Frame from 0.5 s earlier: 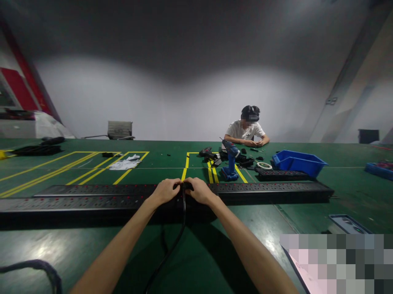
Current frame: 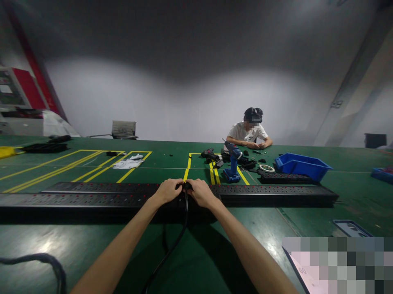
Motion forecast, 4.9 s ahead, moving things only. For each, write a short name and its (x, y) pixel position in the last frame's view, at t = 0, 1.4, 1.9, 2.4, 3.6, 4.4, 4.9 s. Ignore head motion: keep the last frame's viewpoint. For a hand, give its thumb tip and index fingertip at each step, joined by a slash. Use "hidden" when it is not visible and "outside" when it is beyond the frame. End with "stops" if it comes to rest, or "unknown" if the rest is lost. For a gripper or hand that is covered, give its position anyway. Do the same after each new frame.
black power plug with cord: (187, 188) (186, 188) (187, 188) (187, 188) (197, 178) (190, 198) (180, 217)
right hand: (188, 190)/(186, 182) (189, 189)/(186, 184) (189, 191)/(185, 182) (188, 189)/(186, 184) (193, 179)/(192, 169) (199, 194)/(182, 196) (186, 214)/(170, 221)

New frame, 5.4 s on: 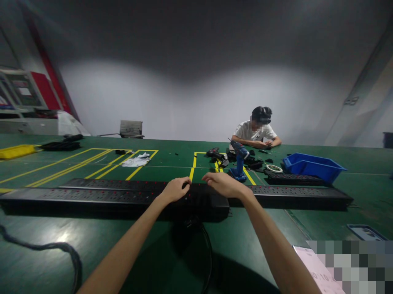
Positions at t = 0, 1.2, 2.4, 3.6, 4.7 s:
black power plug with cord: (193, 223) (193, 223) (193, 223) (194, 220) (196, 183)
left hand: (189, 185)/(192, 184) (187, 182)/(185, 184) (184, 181)/(180, 183) (183, 182)/(182, 183) (189, 182)/(194, 172)
right hand: (210, 182)/(203, 182) (239, 177)/(242, 183) (236, 177)/(239, 182) (196, 227)/(202, 219) (200, 183)/(204, 181)

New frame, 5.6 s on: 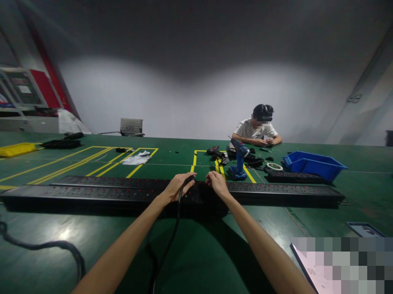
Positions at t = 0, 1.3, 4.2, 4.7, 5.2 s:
left hand: (194, 182)/(198, 174) (193, 186)/(197, 178) (203, 171)/(201, 174) (204, 171)/(200, 173) (192, 179)/(191, 180)

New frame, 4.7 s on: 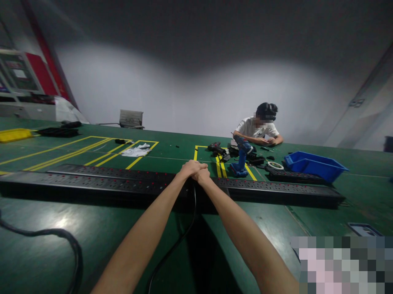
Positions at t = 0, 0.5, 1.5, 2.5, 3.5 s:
left hand: (207, 166)/(202, 168) (194, 174)/(193, 175) (191, 178)/(192, 177) stops

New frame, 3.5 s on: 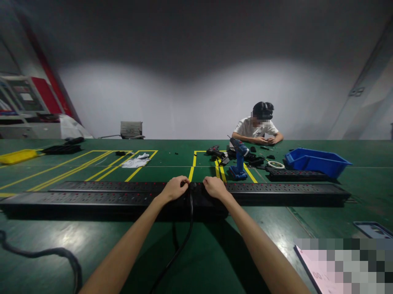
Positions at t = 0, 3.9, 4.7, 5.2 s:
right hand: (205, 180)/(206, 184) (195, 231)/(182, 229) (194, 191)/(191, 181) (194, 191)/(192, 182)

